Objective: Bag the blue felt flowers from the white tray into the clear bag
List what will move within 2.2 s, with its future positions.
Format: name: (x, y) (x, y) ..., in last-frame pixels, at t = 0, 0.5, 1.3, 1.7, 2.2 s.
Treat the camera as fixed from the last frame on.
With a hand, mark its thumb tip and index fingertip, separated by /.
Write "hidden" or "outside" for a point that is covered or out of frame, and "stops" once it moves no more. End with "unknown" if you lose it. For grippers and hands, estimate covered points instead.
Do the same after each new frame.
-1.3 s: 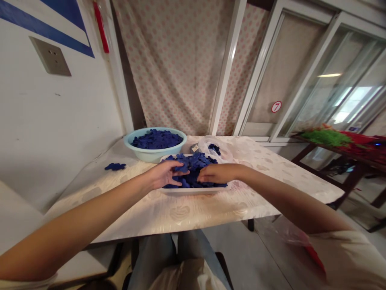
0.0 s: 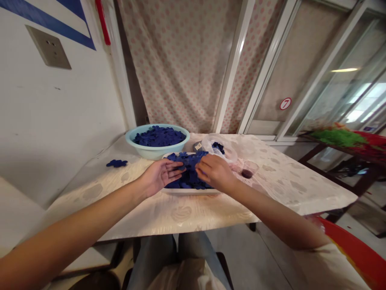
left hand: (173, 164)/(179, 162) (173, 162)/(186, 165) (187, 175)/(190, 169) (182, 173)/(184, 168) (184, 172)/(186, 167)
right hand: (198, 167)/(198, 169) (189, 172)/(186, 172) (188, 179)/(193, 178) (218, 158)/(221, 150) (247, 168)/(248, 157)

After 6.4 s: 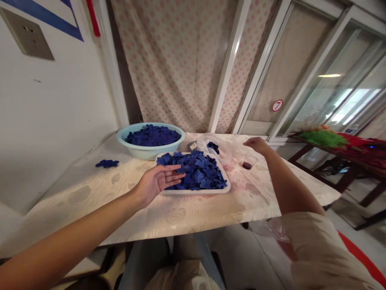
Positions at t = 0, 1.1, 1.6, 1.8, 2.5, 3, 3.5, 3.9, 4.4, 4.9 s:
small stack of blue felt flowers: (180, 172) (185, 159) (182, 160) (181, 161) (182, 162) (181, 163) (182, 165) (178, 162) (184, 163) (182, 164)
left hand: (168, 167)/(182, 167) (184, 162)/(185, 159) (176, 158)/(177, 157) (176, 158)/(178, 157) (172, 162)/(180, 159) (171, 164)/(179, 161) (168, 165)/(176, 162) (165, 162)/(171, 158) (169, 163)/(179, 161) (172, 164)/(176, 162)
right hand: (242, 144)/(245, 147) (186, 164)/(187, 165) (183, 169)/(184, 156) (181, 169)/(180, 160) (183, 166)/(184, 166) (183, 168)/(184, 168) (183, 172)/(186, 173) (187, 167)/(191, 165) (186, 167)/(188, 168) (188, 165)/(189, 167)

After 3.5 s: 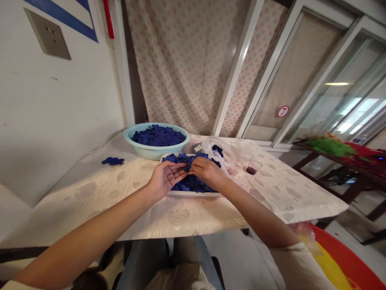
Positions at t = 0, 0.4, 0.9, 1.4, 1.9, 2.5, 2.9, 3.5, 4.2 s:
small stack of blue felt flowers: (188, 166) (184, 163) (190, 164) (188, 165) (190, 165) (191, 166) (190, 167) (191, 153) (182, 154)
left hand: (175, 165)/(182, 163) (171, 162)/(177, 159) (176, 163)/(186, 162) (178, 164)/(182, 163) (194, 169)/(193, 172) (191, 170)/(191, 167) (195, 176)/(194, 168) (193, 157)/(192, 157) (181, 156)/(184, 158)
right hand: (189, 173)/(191, 174) (193, 168)/(196, 167) (192, 169)/(193, 170) (194, 166)/(194, 168) (190, 166)/(195, 169) (191, 167)/(198, 173) (188, 167)/(201, 172) (191, 153)/(196, 162) (206, 153)/(207, 152)

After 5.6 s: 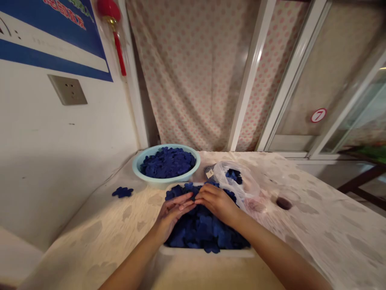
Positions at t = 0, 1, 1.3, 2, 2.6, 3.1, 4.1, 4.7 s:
right hand: (197, 201)/(196, 201) (193, 204)/(195, 206) (195, 203)/(194, 206) (206, 191)/(207, 193) (194, 206)/(189, 200) (194, 208)/(195, 208) (193, 210)/(189, 198) (196, 204)/(201, 212)

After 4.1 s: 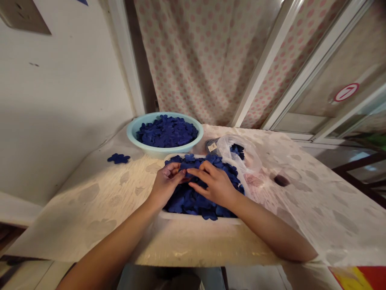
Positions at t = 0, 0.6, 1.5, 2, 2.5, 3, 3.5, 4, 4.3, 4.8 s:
small stack of blue felt flowers: (186, 169) (193, 171) (192, 169) (193, 171) (196, 171) (188, 170) (194, 172) (195, 173) (190, 170) (194, 171)
left hand: (187, 171)/(186, 169) (191, 175)/(190, 167) (189, 173)/(188, 163) (193, 177)/(191, 166) (192, 178)/(188, 172) (188, 175)/(185, 169) (192, 176)/(191, 168) (192, 175)/(189, 171) (190, 173)/(184, 163) (185, 171)/(185, 161)
right hand: (193, 182)/(189, 170) (197, 177)/(202, 184) (196, 177)/(194, 176) (195, 177)/(200, 179) (205, 166)/(210, 169) (194, 182)/(188, 172) (197, 181)/(195, 182) (207, 163)/(210, 169) (211, 166)/(206, 165) (197, 179)/(196, 178)

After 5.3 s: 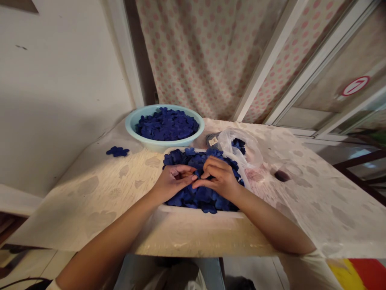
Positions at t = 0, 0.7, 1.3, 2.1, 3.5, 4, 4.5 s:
small stack of blue felt flowers: (198, 173) (191, 166) (187, 163) (185, 160) (194, 167) (190, 165) (195, 165)
left hand: (196, 177)/(197, 173) (189, 167)/(186, 166) (187, 166)/(185, 162) (183, 160)/(177, 154) (193, 167)/(190, 172) (188, 164)/(189, 169) (195, 173)/(192, 176)
right hand: (193, 187)/(203, 181) (207, 158)/(209, 162) (197, 171)/(191, 164) (205, 159)/(206, 160) (206, 158)/(211, 167) (198, 172)/(193, 171) (196, 175)/(197, 174)

